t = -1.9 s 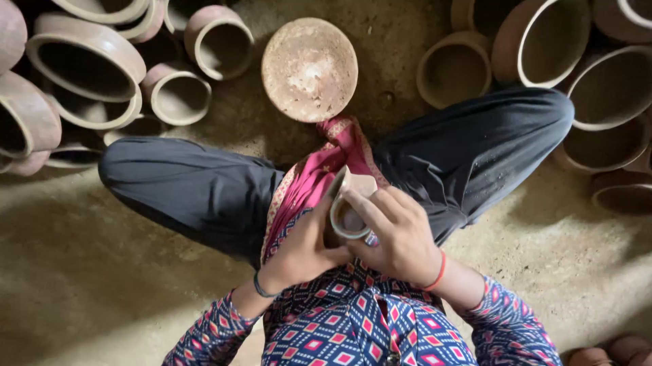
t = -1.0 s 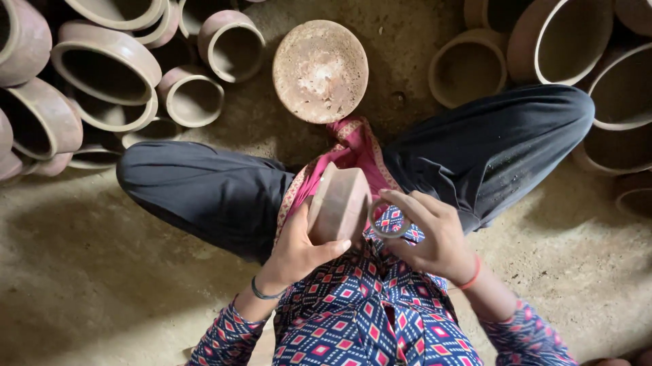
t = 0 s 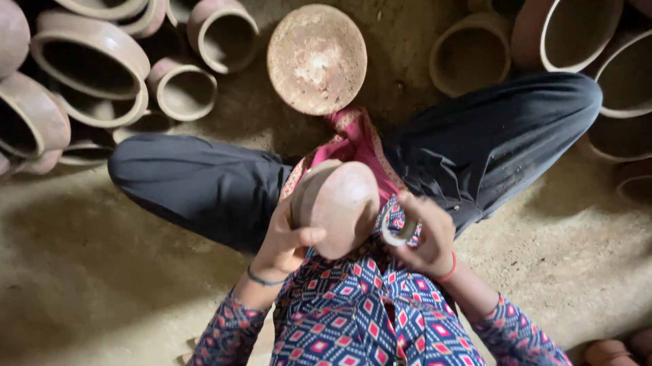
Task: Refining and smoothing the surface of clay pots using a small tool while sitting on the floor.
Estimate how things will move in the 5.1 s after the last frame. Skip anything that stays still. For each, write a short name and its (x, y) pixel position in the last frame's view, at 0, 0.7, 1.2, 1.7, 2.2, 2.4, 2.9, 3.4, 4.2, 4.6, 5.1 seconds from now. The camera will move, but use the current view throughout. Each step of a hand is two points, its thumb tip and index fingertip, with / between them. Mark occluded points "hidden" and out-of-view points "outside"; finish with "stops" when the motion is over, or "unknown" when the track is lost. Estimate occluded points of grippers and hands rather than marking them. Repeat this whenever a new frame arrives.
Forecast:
small clay pot: (337, 208) (355, 217) (356, 220) (356, 219) (356, 220) (356, 220) (356, 218) (356, 214) (358, 204) (351, 208) (335, 205)
metal ring scraper: (399, 225) (392, 209) (353, 236) (355, 230) (356, 228) (356, 227) (355, 225) (360, 222) (370, 225) (367, 229) (379, 218)
left hand: (321, 235)/(331, 174) (341, 219)/(362, 208) (329, 218)/(362, 216) (330, 210)/(365, 210) (330, 210)/(364, 204) (331, 212)/(364, 208) (332, 209)/(363, 205) (352, 267)/(370, 213) (365, 256)/(367, 208) (353, 254)/(360, 209) (330, 230)/(334, 174)
right hand: (390, 234)/(401, 195) (379, 230)/(393, 172) (333, 245)/(350, 201) (342, 240)/(351, 197) (342, 241)/(353, 198) (345, 236)/(354, 198) (342, 237)/(352, 194) (348, 241)/(353, 198) (375, 251)/(363, 200) (366, 246)/(363, 196) (375, 236)/(377, 195)

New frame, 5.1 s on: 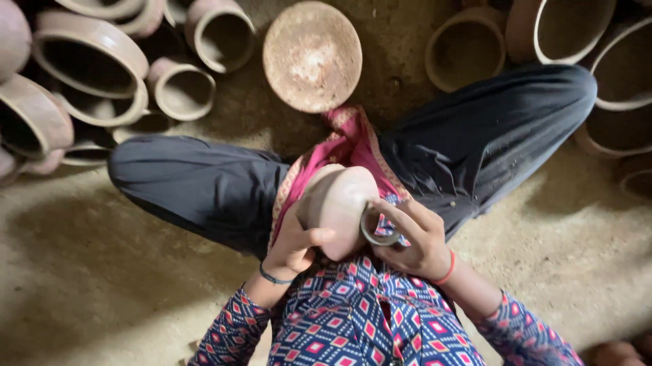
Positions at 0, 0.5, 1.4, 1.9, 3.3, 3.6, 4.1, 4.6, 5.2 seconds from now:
small clay pot: (338, 210) (347, 203) (340, 177) (326, 189) (358, 243) (360, 234) (358, 224) (340, 197) (363, 225)
metal ring scraper: (381, 225) (379, 250) (397, 118) (417, 167) (378, 238) (394, 232) (363, 197) (388, 212) (383, 167)
left hand: (332, 234)/(338, 181) (310, 199)/(334, 181) (306, 168)/(330, 156) (347, 204)/(339, 157) (347, 239)/(350, 208) (333, 204)/(354, 203) (318, 195)/(341, 188) (299, 183)/(325, 169) (346, 271)/(380, 243)
right hand: (378, 242)/(379, 201) (362, 263)/(383, 227) (393, 119)/(390, 87) (440, 187)/(415, 140) (382, 272)/(349, 216) (390, 259)/(375, 207) (375, 221)/(348, 171) (402, 232)/(379, 186) (402, 150)/(368, 162)

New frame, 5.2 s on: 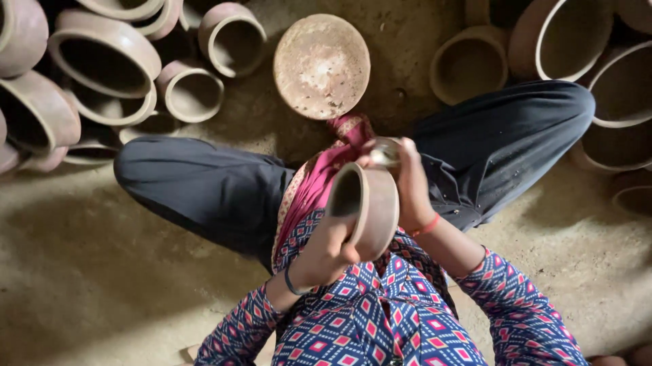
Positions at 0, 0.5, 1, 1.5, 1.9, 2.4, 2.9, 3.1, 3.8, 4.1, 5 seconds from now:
small clay pot: (364, 210) (359, 198) (359, 199) (350, 186) (350, 188) (363, 186) (348, 179) (356, 190) (289, 195) (298, 197) (314, 79)
metal ring scraper: (384, 153) (400, 179) (372, 145) (373, 203) (364, 212) (379, 145) (328, 137) (313, 134) hidden hidden (360, 72)
left hand: (350, 254)/(381, 228) (359, 198)/(372, 196) (350, 206)/(351, 232) (352, 208)/(361, 225) (320, 186)/(361, 164) (361, 201)/(369, 201) (327, 183)/(332, 197) (344, 206)/(354, 206) (266, 204)/(282, 203) (280, 205)/(290, 201) (335, 135)/(324, 121)
right hand: (404, 135)/(368, 148) (425, 191)/(384, 154) (386, 141)/(364, 128) (354, 208)/(376, 170) (346, 213)/(355, 174) (385, 136)/(371, 130) (373, 151)/(357, 137) (310, 150)/(314, 115) (313, 78)/(318, 37) (289, 159)/(261, 144) (364, 74)/(372, 61)

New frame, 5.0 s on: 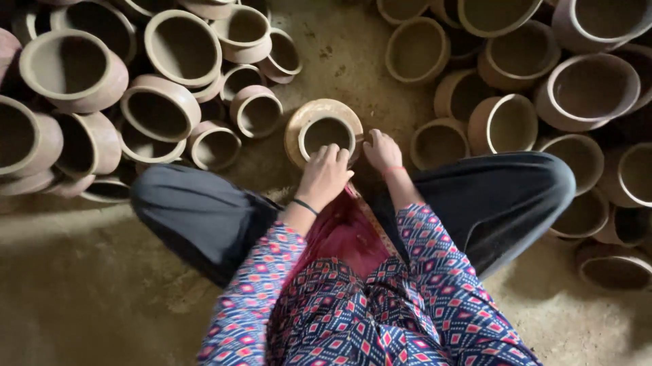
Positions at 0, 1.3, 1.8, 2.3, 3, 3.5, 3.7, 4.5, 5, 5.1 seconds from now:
small clay pot: (328, 140) (338, 130) (338, 130) (338, 130) (346, 132) (342, 142) (342, 134) (347, 118) stops
metal ring scraper: (363, 138) hidden (372, 51) (370, 69) (362, 83) hidden hidden hidden (337, 76) (360, 78)
right hand: (366, 140)/(372, 132) (360, 50)/(359, 36) (360, 58)/(362, 50) (381, 60)/(366, 64) (368, 79)/(356, 81) (310, 135)/(307, 144) (317, 77)/(307, 89) (322, 95)/(312, 101) (343, 91)/(324, 90) (360, 93)/(344, 80)

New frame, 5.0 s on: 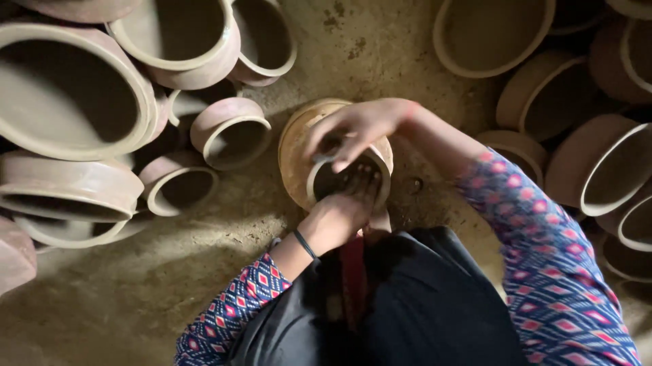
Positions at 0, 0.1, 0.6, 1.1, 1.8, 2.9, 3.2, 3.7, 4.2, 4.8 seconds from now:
small clay pot: (349, 179) (347, 180) (335, 178) (329, 175) (329, 175) (328, 158) (321, 165) (338, 242) (343, 255) (339, 248)
metal ring scraper: (332, 144) (368, 145) (360, 144) (333, 134) (382, 170) (415, 173) (423, 168) (362, 234) (385, 229) (353, 241)
left hand: (360, 221)/(363, 211) (363, 215)/(370, 197) (331, 176)/(321, 141) (304, 156)/(282, 108) (309, 176)/(285, 149) (319, 203)/(306, 166) (328, 202)/(319, 197) (303, 245)/(333, 236) (293, 238)/(330, 247) (286, 248)/(341, 238)
right hand: (341, 178)/(311, 167) (367, 173)/(343, 147) (364, 159)/(360, 124) (333, 164)/(316, 130) (371, 186)/(382, 146) (420, 182)/(412, 155) (433, 191)/(419, 146) (353, 261)/(341, 217) (373, 256)/(370, 216) (351, 272)/(327, 231)

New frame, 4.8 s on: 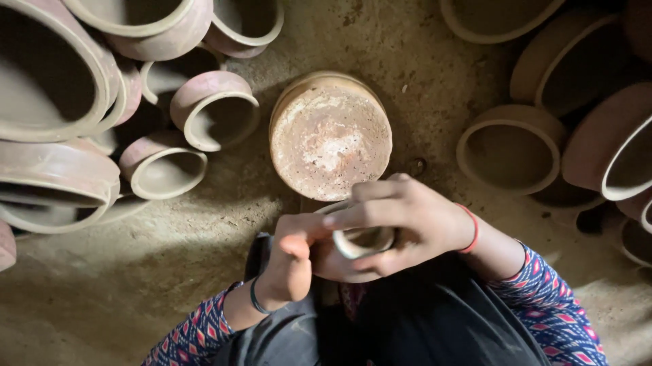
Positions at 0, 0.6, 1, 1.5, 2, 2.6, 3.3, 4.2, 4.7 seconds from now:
small clay pot: (348, 244) (356, 223) (353, 203) (359, 238) (345, 215) (336, 183) (342, 173) (345, 175) (351, 179)
metal ring scraper: (363, 238) (398, 174) (348, 227) (408, 176) (364, 220) (420, 153) (376, 164) (384, 149) (319, 150)
left hand: (290, 246)/(352, 229) (298, 215)/(327, 226) (295, 224)/(349, 218) (233, 218)/(318, 232) (305, 233)/(337, 233) (365, 244)/(338, 236) (359, 206)/(356, 192) (360, 205)/(356, 207) (365, 207)/(359, 206)
right hand: (361, 270)/(334, 227) (377, 192)/(385, 143) (334, 250)/(326, 205) (431, 195)/(401, 152) (361, 243)/(348, 195) (444, 146)/(405, 135) (357, 175)/(368, 140) (390, 164)/(369, 130) (320, 176)/(295, 162)

